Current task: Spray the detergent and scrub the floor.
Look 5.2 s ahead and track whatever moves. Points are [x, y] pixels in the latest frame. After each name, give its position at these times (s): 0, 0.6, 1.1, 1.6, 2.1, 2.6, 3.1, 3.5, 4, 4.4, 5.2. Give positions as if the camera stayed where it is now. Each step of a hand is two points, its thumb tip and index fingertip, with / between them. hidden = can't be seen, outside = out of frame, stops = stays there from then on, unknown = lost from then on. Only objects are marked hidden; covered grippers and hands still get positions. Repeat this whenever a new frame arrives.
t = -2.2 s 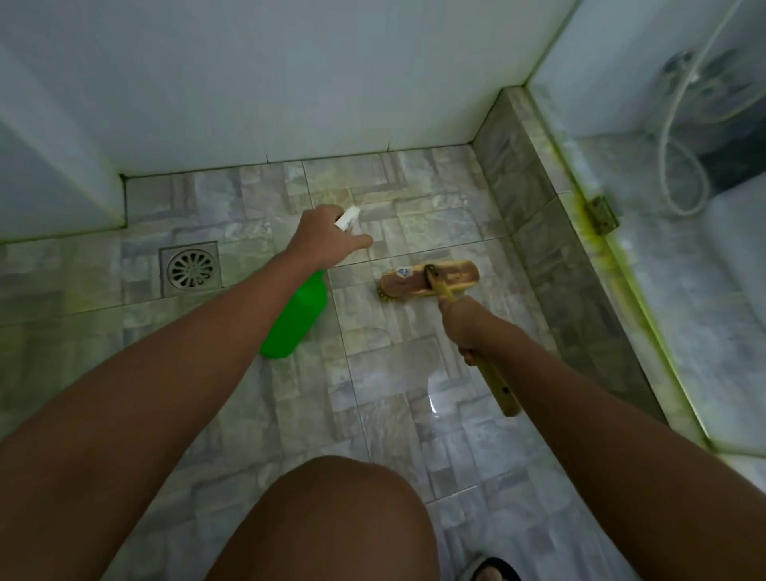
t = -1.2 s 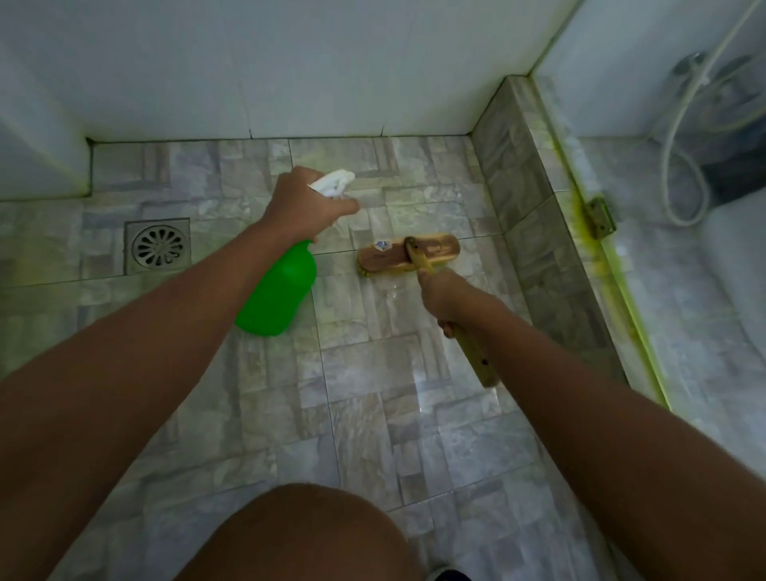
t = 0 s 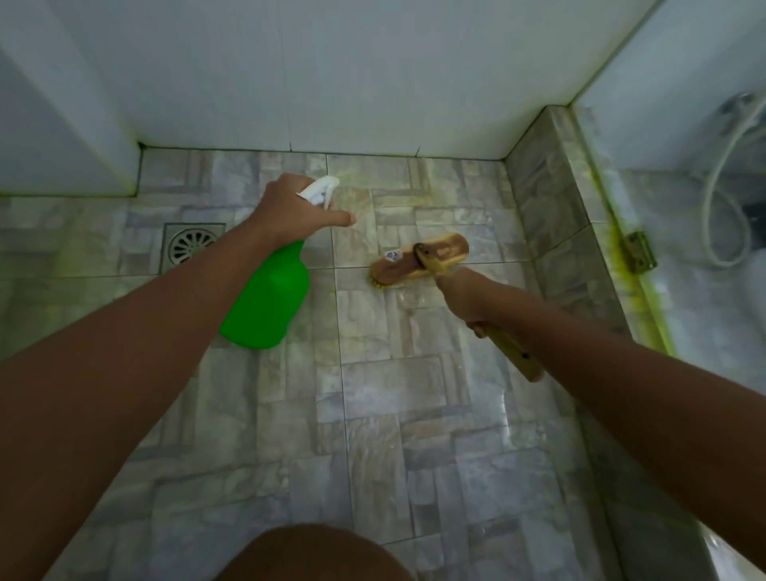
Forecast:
green spray bottle: [273, 287] [267, 300] [254, 323] [225, 335] [139, 368] [142, 376] [163, 368] [126, 414] outside outside outside
wooden scrub brush: [431, 264] [430, 223] [396, 226] [386, 350] [299, 197] [333, 287] [334, 258] [306, 326] [173, 333] [26, 266] [0, 256]
left hand: [357, 216]/[319, 221] [356, 236]/[316, 234] [339, 254]/[301, 255] [294, 251]/[262, 260] [193, 271]/[153, 287] [201, 272]/[179, 281] [223, 268]/[207, 273] [185, 310]/[169, 315] outside outside outside
right hand: [448, 286]/[450, 300] [457, 260]/[451, 261] [410, 254]/[404, 266] [392, 371]/[405, 401] [317, 231]/[317, 240] [343, 316]/[352, 333] [347, 277]/[356, 295] [313, 339]/[338, 358] [197, 348]/[218, 350] [60, 272]/[84, 278] [32, 254]/[66, 257]

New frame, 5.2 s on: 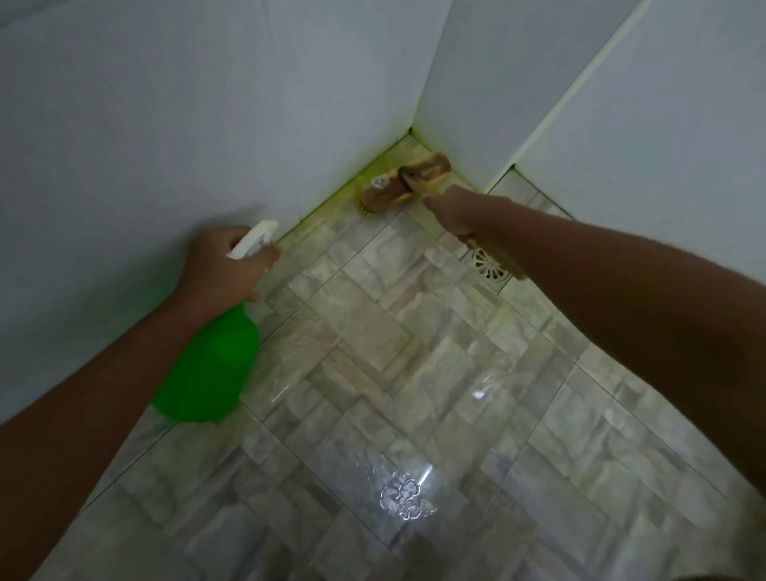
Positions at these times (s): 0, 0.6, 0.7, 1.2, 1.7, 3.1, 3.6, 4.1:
green spray bottle: [220, 345] [222, 344] [219, 344] [219, 346] [218, 345] [204, 353] [212, 376] [202, 371]
wooden scrub brush: [418, 187] [407, 162] [417, 188] [401, 165] [376, 179] [444, 222] [387, 270] [374, 292]
left hand: [278, 246]/[270, 251] [279, 247]/[272, 249] [274, 245]/[266, 249] [271, 249]/[266, 242] [274, 248]/[272, 242] [266, 252]/[263, 246] [293, 280]/[267, 292] [268, 263]/[232, 288]
right hand: [437, 201]/[440, 212] [417, 172]/[441, 200] [434, 201]/[455, 226] [415, 175]/[445, 197] [391, 192]/[421, 210] [455, 236]/[484, 257] [397, 291]/[420, 307] [384, 310]/[406, 322]

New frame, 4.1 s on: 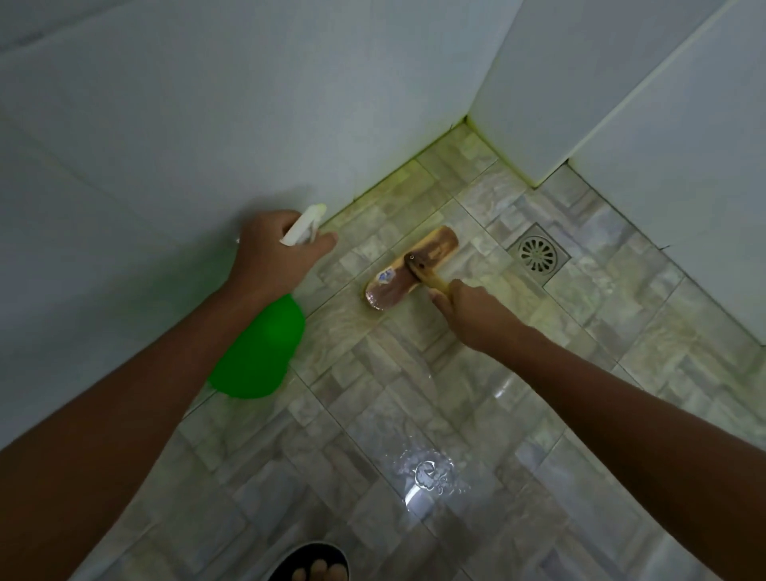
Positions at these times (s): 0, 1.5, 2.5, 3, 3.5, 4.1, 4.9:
green spray bottle: [266, 329] [278, 319] [302, 335] [357, 320] [394, 321] [399, 322] [401, 317]
wooden scrub brush: [424, 273] [469, 168] [481, 311] [570, 315] [523, 448] [572, 404] [542, 354]
left hand: [334, 233]/[297, 255] [343, 223]/[316, 236] [396, 274]/[366, 272] [457, 283]/[432, 289] [499, 298]/[468, 287] [501, 289]/[469, 294] [494, 272]/[463, 270]
right hand: [433, 291]/[452, 305] [494, 184]/[490, 188] [478, 321]/[485, 349] [563, 329]/[553, 346] [528, 481]/[519, 488] [567, 413]/[561, 442] [540, 364]/[529, 383]

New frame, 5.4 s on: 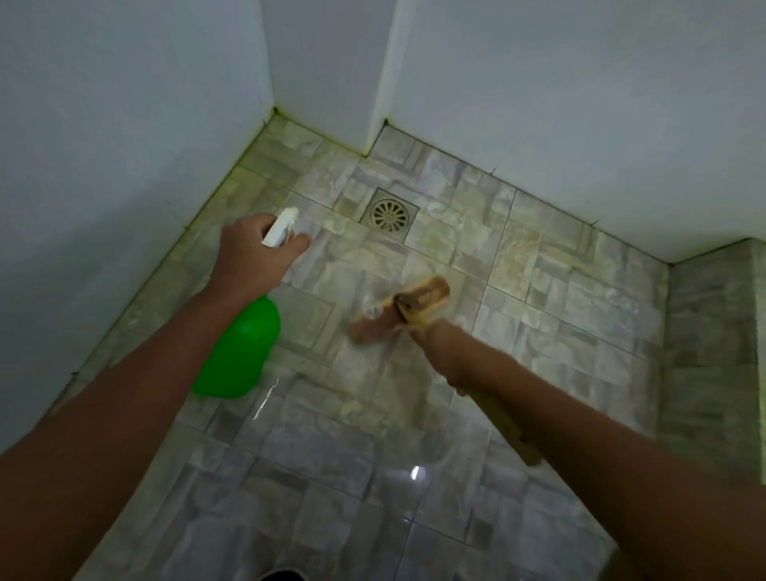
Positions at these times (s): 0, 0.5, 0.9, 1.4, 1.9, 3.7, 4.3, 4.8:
green spray bottle: [247, 333] [249, 331] [239, 360] [181, 435] [94, 487] [110, 366] [117, 367] [125, 368]
wooden scrub brush: [413, 316] [438, 230] [459, 372] [376, 383] [300, 396] [300, 212] [319, 224] [290, 195]
left hand: [306, 234]/[275, 253] [316, 244]/[290, 255] [331, 291]/[300, 293] [287, 360]/[256, 361] [119, 346]/[103, 379] [149, 250]/[137, 267] [164, 252]/[155, 260] [193, 266]/[181, 273]
right hand: [414, 327]/[422, 344] [444, 243]/[441, 255] [456, 383]/[472, 412] [375, 396]/[388, 414] [300, 409]/[318, 416] [297, 208]/[333, 227] [320, 234]/[352, 246] [291, 203]/[310, 222]

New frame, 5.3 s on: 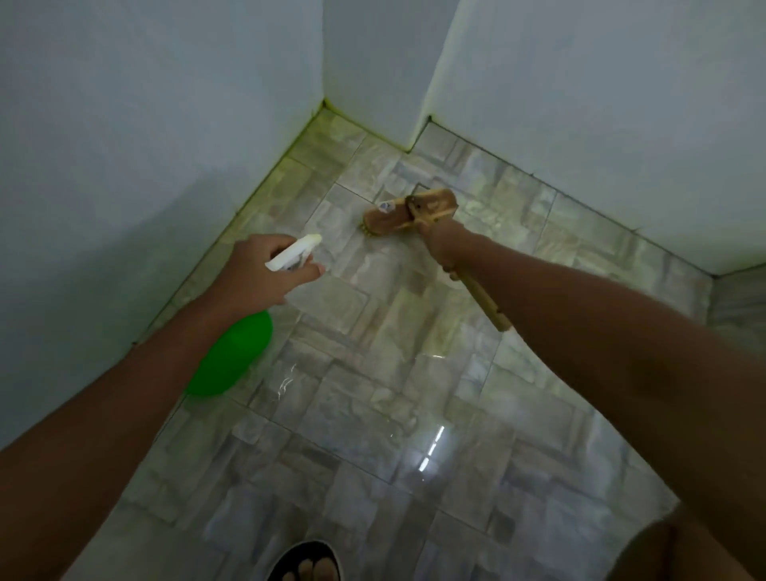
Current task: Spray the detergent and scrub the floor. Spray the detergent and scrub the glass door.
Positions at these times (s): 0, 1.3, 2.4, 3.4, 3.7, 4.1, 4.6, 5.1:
green spray bottle: [237, 338] [337, 302] hidden hidden hidden hidden hidden hidden
wooden scrub brush: [420, 216] [529, 319] hidden hidden hidden hidden hidden hidden
left hand: [320, 266]/[305, 267] [413, 233]/[389, 236] unknown
right hand: [416, 220]/[432, 245] [519, 328]/[517, 367] unknown

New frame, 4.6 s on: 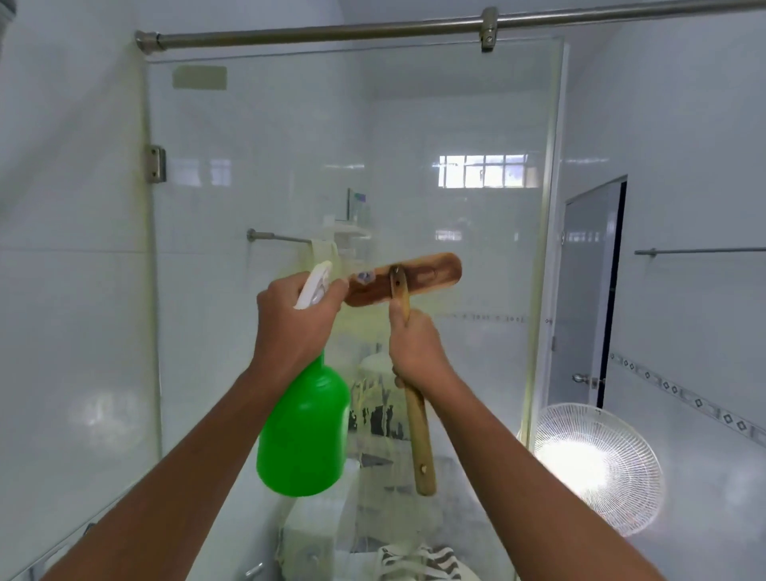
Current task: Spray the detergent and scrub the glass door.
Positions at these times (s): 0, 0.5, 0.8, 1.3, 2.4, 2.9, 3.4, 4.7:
green spray bottle: [308, 403] [319, 411] [316, 417] [348, 421] [279, 411] [260, 426] [233, 445] [211, 447]
wooden scrub brush: [400, 292] [416, 215] [430, 328] [448, 310] [397, 219] [332, 317] [308, 277] [282, 306]
left hand: [340, 278]/[332, 305] [349, 289]/[347, 316] [357, 288]/[354, 316] [381, 294]/[381, 325] [315, 277]/[316, 302] [299, 287]/[300, 320] [264, 300]/[270, 325] [248, 317]/[251, 342]
right hand: [395, 297]/[391, 328] [412, 218]/[405, 252] [423, 336]/[418, 372] [443, 317]/[439, 354] [394, 224]/[391, 254] [329, 324]/[341, 349] [311, 289]/[312, 286] [286, 315]/[300, 325]

